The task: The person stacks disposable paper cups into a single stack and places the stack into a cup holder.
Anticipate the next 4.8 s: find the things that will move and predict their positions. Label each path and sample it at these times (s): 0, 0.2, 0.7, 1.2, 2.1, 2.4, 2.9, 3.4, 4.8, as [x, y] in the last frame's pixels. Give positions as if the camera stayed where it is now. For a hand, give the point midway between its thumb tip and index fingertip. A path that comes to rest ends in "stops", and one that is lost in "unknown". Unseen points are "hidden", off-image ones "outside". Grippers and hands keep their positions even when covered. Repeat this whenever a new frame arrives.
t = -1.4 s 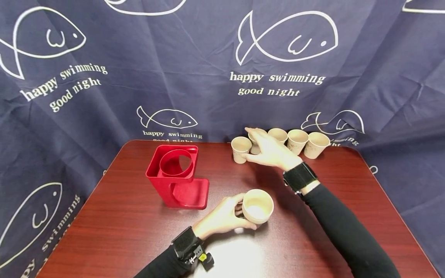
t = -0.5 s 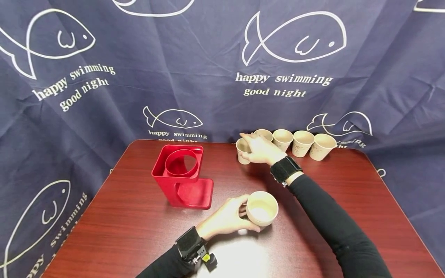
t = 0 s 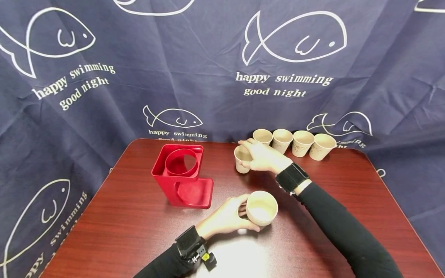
beige paper cup: [243, 158] [245, 162] [259, 171] [267, 178] [267, 197] [264, 203] [263, 206] stops
right hand: [238, 152] [239, 157] [253, 168] [261, 179] [261, 197] [257, 203] [254, 207] [254, 209] [287, 172]

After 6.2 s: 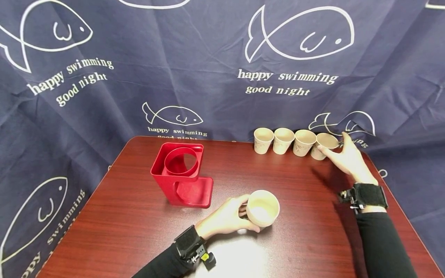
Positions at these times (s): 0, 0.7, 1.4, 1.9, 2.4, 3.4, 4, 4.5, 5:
beige paper cup: [324, 145] [323, 146] [329, 150] [336, 153] [337, 155] [313, 166] [292, 179] [278, 191] [269, 201]
right hand: [334, 138] [327, 138] [334, 144] [339, 149] [342, 153] [316, 164] [294, 178] [280, 191] [270, 202]

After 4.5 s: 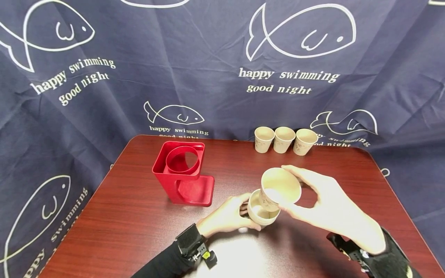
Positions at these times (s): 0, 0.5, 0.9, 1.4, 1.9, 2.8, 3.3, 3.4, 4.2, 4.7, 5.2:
beige paper cup: [279, 189] [269, 199] [268, 201] [266, 203] [265, 204] stops
right hand: [281, 189] [270, 200] [268, 202] [266, 203] [265, 206] [266, 209] [295, 168] [298, 161] [310, 138] [315, 133] [312, 133]

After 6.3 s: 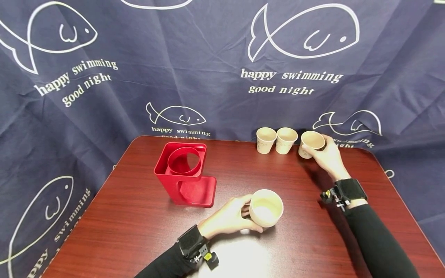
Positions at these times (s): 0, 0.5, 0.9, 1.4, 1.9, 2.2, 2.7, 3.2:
beige paper cup: [311, 144] [314, 153] [315, 156] [310, 161] [305, 167] [302, 172] [295, 180] [284, 189]
right hand: [313, 141] [316, 150] [316, 154] [311, 159] [303, 166] [300, 171] [294, 181] [282, 190]

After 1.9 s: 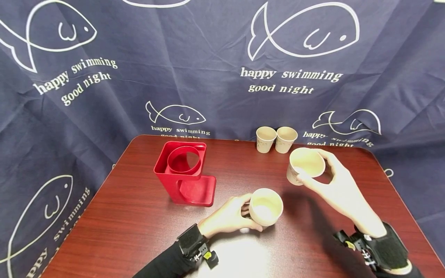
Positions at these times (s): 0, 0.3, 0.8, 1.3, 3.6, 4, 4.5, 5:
beige paper cup: [305, 166] [302, 171] [295, 179] [284, 188] hidden [267, 206] stops
right hand: [303, 165] [299, 170] [294, 180] [282, 189] unknown

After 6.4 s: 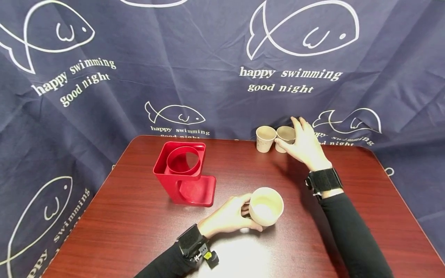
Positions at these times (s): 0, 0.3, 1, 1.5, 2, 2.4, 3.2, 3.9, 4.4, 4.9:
beige paper cup: [284, 139] [284, 139] [284, 138] [285, 138] [286, 141] [285, 145] [285, 158] [281, 162] [284, 161] [283, 169]
right hand: [283, 130] [285, 131] [282, 134] [284, 132] [287, 133] [286, 139] [286, 152] [282, 159] [285, 157] [285, 166]

